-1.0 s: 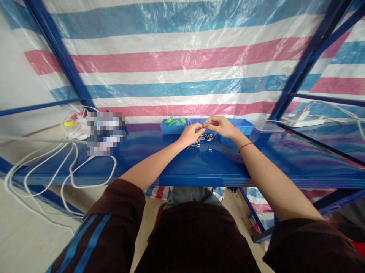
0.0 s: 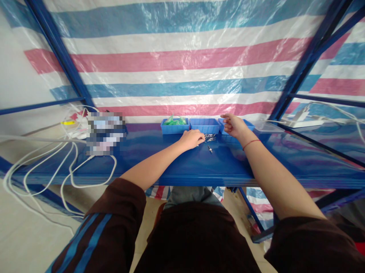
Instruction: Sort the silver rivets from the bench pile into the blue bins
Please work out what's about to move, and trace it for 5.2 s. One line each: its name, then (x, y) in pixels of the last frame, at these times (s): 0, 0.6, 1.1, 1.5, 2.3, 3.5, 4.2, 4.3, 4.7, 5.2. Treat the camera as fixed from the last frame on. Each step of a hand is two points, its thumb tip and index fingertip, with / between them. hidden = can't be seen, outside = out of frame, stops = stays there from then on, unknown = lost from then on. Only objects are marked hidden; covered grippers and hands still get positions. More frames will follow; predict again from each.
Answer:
silver rivet: hidden hidden hidden (204, 124) (205, 124) (230, 118) hidden hidden hidden hidden
silver rivet: hidden hidden hidden hidden hidden hidden hidden (204, 128) (201, 121) (206, 125)
left hand: (204, 140)/(204, 141) (205, 140)/(204, 142) (206, 134)/(206, 136) (203, 127)/(204, 126) (205, 125)/(208, 129) (208, 137)/(206, 138) (206, 132)/(206, 134) (203, 128)/(205, 130) (197, 118)/(199, 119) (206, 128)/(206, 131)
right hand: (222, 115)/(222, 117) (209, 122)/(210, 125) (208, 125)/(208, 127) (205, 129)/(202, 127) (204, 123)/(206, 125) (229, 119)/(230, 120) (212, 124)/(211, 125) (207, 130)/(205, 129) (203, 126)/(203, 127) (206, 124)/(206, 125)

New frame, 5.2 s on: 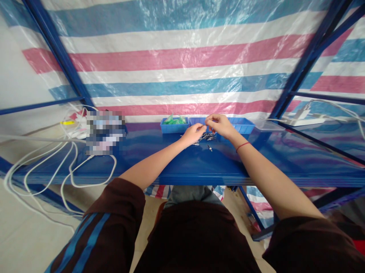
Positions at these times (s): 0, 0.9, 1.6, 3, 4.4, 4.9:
left hand: (205, 127)/(206, 130) (208, 140)/(206, 138) (200, 137)/(202, 138) (200, 119)/(200, 118) (204, 127)/(204, 128) (200, 122)/(202, 123)
right hand: (205, 123)/(206, 124) (231, 114)/(230, 118) (207, 139)/(203, 139) (203, 121)/(204, 121) (212, 128)/(207, 126) (207, 118)/(206, 120)

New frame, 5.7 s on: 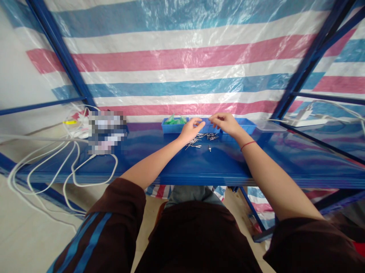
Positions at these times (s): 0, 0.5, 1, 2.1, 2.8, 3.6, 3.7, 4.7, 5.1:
left hand: (204, 123)/(202, 121) (208, 143)/(206, 141) (203, 139)/(202, 140) (198, 119)/(200, 120) (201, 123)/(203, 125) (202, 123)/(202, 123) (202, 124)/(201, 123) (200, 139)/(201, 138) (202, 139)/(202, 141)
right hand: (209, 119)/(210, 122) (238, 113)/(234, 117) (222, 117)/(221, 123) (203, 126)/(202, 125) (209, 120)/(210, 124) (206, 120)/(206, 123) (206, 123)/(206, 126) (216, 121)/(215, 126) (213, 123)/(214, 129)

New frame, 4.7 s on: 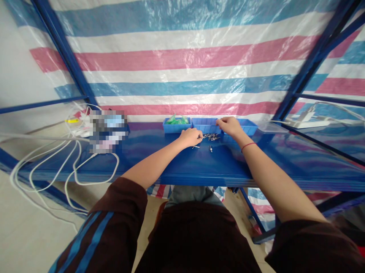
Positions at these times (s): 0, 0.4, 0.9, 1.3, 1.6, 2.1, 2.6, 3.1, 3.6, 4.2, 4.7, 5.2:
silver rivet: hidden hidden (205, 125) (206, 123) (205, 122) (223, 115) hidden hidden hidden hidden hidden hidden
silver rivet: hidden hidden hidden hidden hidden hidden hidden hidden (206, 122) (206, 123) (239, 113) hidden
left hand: (201, 139)/(202, 138) (204, 139)/(203, 141) (203, 127)/(205, 128) (207, 125)/(208, 127) (206, 126)/(206, 126) (210, 134)/(208, 128) (205, 139)/(208, 141) (204, 133)/(208, 132) (205, 126)/(207, 125) (204, 124)/(204, 124) (207, 139)/(205, 136) (211, 140)/(211, 136)
right hand: (218, 122)/(216, 127) (215, 124)/(215, 129) (207, 126)/(205, 126) (207, 123)/(207, 124) (206, 123)/(206, 122) (223, 116)/(223, 120) (234, 112)/(233, 119) (218, 126)/(214, 127) (207, 123)/(207, 124) (207, 123)/(207, 126) (238, 114)/(236, 115) (238, 114)/(236, 117)

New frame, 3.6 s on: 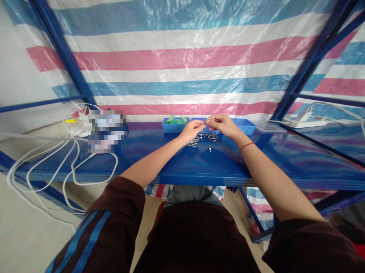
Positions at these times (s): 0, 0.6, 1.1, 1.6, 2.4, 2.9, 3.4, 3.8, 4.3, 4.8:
silver rivet: (205, 122) (205, 123) (237, 113) hidden hidden hidden hidden hidden hidden hidden
left hand: (204, 126)/(206, 125) (203, 124)/(202, 124) (206, 139)/(204, 135) (210, 140)/(210, 136) (209, 143)/(210, 144) (204, 151)/(196, 137) (202, 142)/(199, 137) (204, 141)/(202, 140) (207, 132)/(205, 135) (205, 127)/(206, 130)
right hand: (206, 123)/(206, 124) (206, 123)/(206, 126) (237, 114)/(235, 115) (237, 114)/(234, 117) (227, 117)/(225, 121) (207, 141)/(207, 136) (207, 141)/(203, 141) (206, 141)/(204, 140) (204, 127)/(203, 130) (204, 122)/(206, 124)

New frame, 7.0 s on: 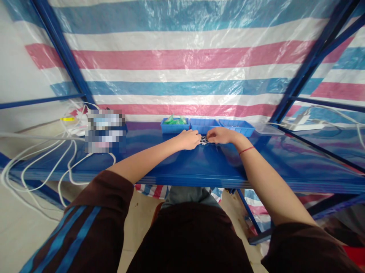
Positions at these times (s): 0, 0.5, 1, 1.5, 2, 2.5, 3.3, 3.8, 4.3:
silver rivet: hidden (201, 128) (204, 125) (204, 125) (237, 119) hidden hidden hidden hidden
left hand: (200, 142)/(198, 143) (200, 129)/(202, 132) (202, 126)/(205, 129) (200, 124)/(200, 124) (201, 141)/(203, 143) (203, 144)/(202, 145) (199, 123)/(200, 125) (205, 131)/(205, 133) (201, 127)/(199, 128)
right hand: (210, 141)/(209, 143) (203, 130)/(202, 131) (205, 123)/(204, 123) (206, 125)/(207, 128) (234, 119)/(235, 119) (219, 120)/(218, 122) (201, 130)/(202, 131) (200, 127)/(204, 129) (202, 127)/(205, 132)

